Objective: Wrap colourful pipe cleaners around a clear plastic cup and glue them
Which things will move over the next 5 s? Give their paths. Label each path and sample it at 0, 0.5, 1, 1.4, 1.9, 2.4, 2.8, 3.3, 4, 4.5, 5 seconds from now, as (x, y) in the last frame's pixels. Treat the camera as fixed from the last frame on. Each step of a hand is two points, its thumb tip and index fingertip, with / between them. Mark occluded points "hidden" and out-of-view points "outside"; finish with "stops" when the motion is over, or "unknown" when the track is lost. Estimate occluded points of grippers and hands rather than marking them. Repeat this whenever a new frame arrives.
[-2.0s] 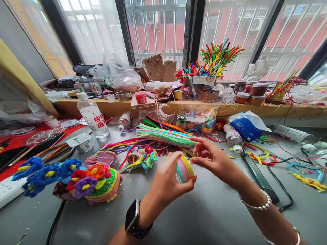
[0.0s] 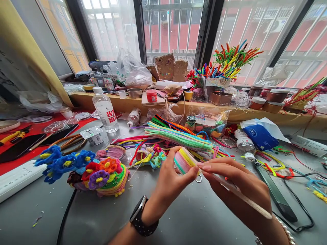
plastic cup wrapped in coloured pipe cleaners: (185, 162) (190, 167) (191, 166) (191, 168) (188, 165) (189, 168) (192, 172) (198, 182) (207, 185) (206, 180) (206, 181)
pale peach pipe cleaner: (230, 189) (228, 177) (223, 174) (217, 177) (201, 172) (204, 173) (205, 173) (214, 187) (221, 187) (216, 173) (216, 174)
left hand: (197, 167)/(185, 152) (198, 163)/(192, 154) (196, 162)/(194, 155) (192, 160)/(196, 155) (178, 154)/(195, 153) (177, 153)/(200, 157) (176, 155)/(206, 162) (183, 158)/(217, 178) (193, 166)/(223, 176) (190, 163)/(220, 171) (192, 164)/(218, 170)
right hand: (209, 177)/(204, 173) (215, 171)/(215, 160) (212, 172)/(220, 167) (209, 174)/(210, 169) (210, 179)/(208, 183) (209, 177)/(213, 177) (211, 176)/(213, 177) (220, 187)/(214, 186) (228, 186)/(222, 186) (224, 174)/(219, 181) (223, 175)/(219, 181)

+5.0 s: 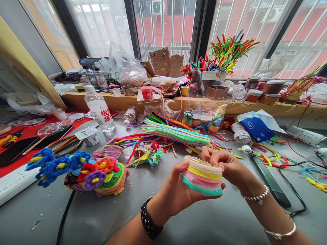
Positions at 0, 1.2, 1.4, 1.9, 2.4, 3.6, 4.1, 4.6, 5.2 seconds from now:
plastic cup wrapped in coloured pipe cleaners: (202, 176) (193, 165) (192, 164) (191, 163) (192, 164) (196, 171) (201, 183) (205, 184) (210, 193)
pale peach pipe cleaner: (212, 168) (201, 158) (201, 158) (202, 157) (200, 154) (206, 166) (214, 183) (217, 186) (229, 206)
left hand: (188, 160)/(214, 164) (183, 152)/(196, 152) (184, 153)/(198, 152) (183, 151)/(197, 151) (182, 152)/(196, 152) (183, 155)/(205, 160) (190, 161)/(220, 182) (193, 169)/(219, 176) (203, 198)/(204, 174)
right hand: (219, 169)/(216, 174) (208, 162)/(204, 159) (206, 162)/(204, 160) (208, 162)/(202, 162) (209, 157)/(204, 158) (212, 168)/(210, 163) (219, 191)/(217, 190) (221, 187)/(221, 189) (233, 198)/(225, 194)

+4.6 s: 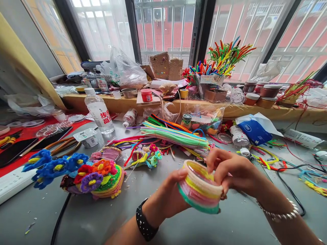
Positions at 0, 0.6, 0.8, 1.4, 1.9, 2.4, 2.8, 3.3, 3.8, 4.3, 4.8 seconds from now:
plastic cup wrapped in coloured pipe cleaners: (201, 186) (206, 195) (206, 189) (202, 181) (199, 173) (191, 167) (194, 170) (198, 175) (187, 170) (193, 170) (186, 163)
pale peach pipe cleaner: (214, 188) (225, 208) (222, 199) (215, 181) (211, 171) (210, 171) (215, 153) (202, 137) (206, 149) (195, 151) (157, 143)
left hand: (189, 171)/(215, 178) (199, 200)/(201, 176) (201, 192)/(203, 173) (193, 170)/(210, 167) (193, 163)/(205, 161) (195, 159)/(188, 152) (204, 166)/(193, 152) (200, 166)/(199, 155) (174, 151)/(199, 153) (186, 164)/(184, 147) (181, 157)/(181, 145)
right hand: (217, 189)/(217, 191) (230, 201)/(222, 196) (228, 192)/(220, 191) (218, 179)/(215, 182) (229, 174)/(207, 160) (210, 177)/(197, 159) (209, 155)/(198, 152) (217, 123)/(210, 128) (229, 125)/(222, 131) (215, 144)/(209, 151) (205, 195)/(195, 152)

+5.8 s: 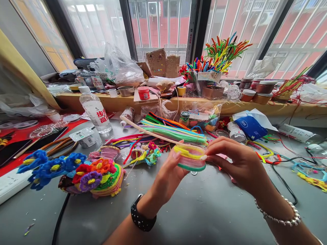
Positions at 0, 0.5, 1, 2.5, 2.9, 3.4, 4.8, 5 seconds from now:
plastic cup wrapped in coloured pipe cleaners: (190, 157) (187, 155) (174, 147) (180, 150) (179, 150) (179, 151) (192, 160) (192, 161)
pale peach pipe cleaner: (161, 137) (154, 140) (151, 136) (154, 141) (154, 142) (154, 142) (166, 149) (166, 149)
pink hot glue gun: (222, 162) (222, 162) (222, 162) (222, 162) (225, 161) (222, 160) (240, 150) (238, 150)
left hand: (180, 151)/(186, 140) (182, 151)/(186, 144) (172, 143)/(172, 140) (178, 146)/(178, 144) (178, 147)/(179, 144) (178, 146)/(179, 144) (194, 156)/(186, 152) (195, 156)/(186, 151)
right hand: (207, 157)/(207, 160) (209, 151)/(206, 151) (230, 153)/(228, 153) (226, 155)/(220, 168) (224, 156)/(232, 171) (217, 163)/(224, 166) (233, 159)/(243, 152) (231, 159)/(241, 151)

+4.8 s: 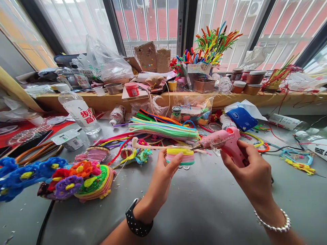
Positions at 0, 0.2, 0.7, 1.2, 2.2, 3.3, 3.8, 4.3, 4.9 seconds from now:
pale peach pipe cleaner: (153, 147) (153, 147) (153, 147) (152, 147) (149, 147) stops
pink hot glue gun: (225, 142) (224, 143) (224, 143) (227, 143) (230, 143) (235, 143) (238, 144) stops
right hand: (221, 152)/(232, 143) (220, 152)/(230, 143) (219, 153)/(230, 144) (222, 153)/(233, 143) (224, 152)/(236, 143) (229, 153)/(242, 143) (234, 155)/(244, 144) stops

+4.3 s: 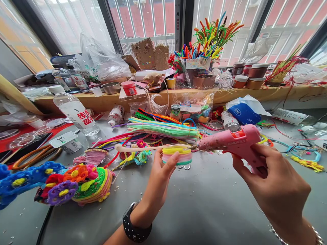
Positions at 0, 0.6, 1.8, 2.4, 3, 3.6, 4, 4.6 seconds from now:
plastic cup wrapped in coloured pipe cleaners: (177, 155) (177, 155) (178, 155) (178, 156) (182, 162) (175, 169) (185, 175) (183, 176)
pale peach pipe cleaner: (144, 148) (144, 149) (146, 150) (147, 149) (146, 144) (149, 144) (159, 147) (155, 146)
pink hot glue gun: (240, 143) (242, 143) (241, 143) (258, 137) (233, 135) (219, 147) (215, 148) (215, 148)
left hand: (178, 150)/(172, 146) (178, 150)/(173, 146) (181, 152)/(172, 145) (180, 153)/(172, 145) (165, 154)/(183, 150) (154, 159)/(180, 151) (165, 165)/(188, 149) (165, 165)/(189, 157)
right hand: (239, 155)/(248, 143) (238, 155)/(250, 143) (237, 156)/(250, 141) (242, 150)/(268, 139) (229, 142)/(233, 142) (220, 148)/(225, 148) (219, 182)/(219, 180) (212, 200)/(191, 177)

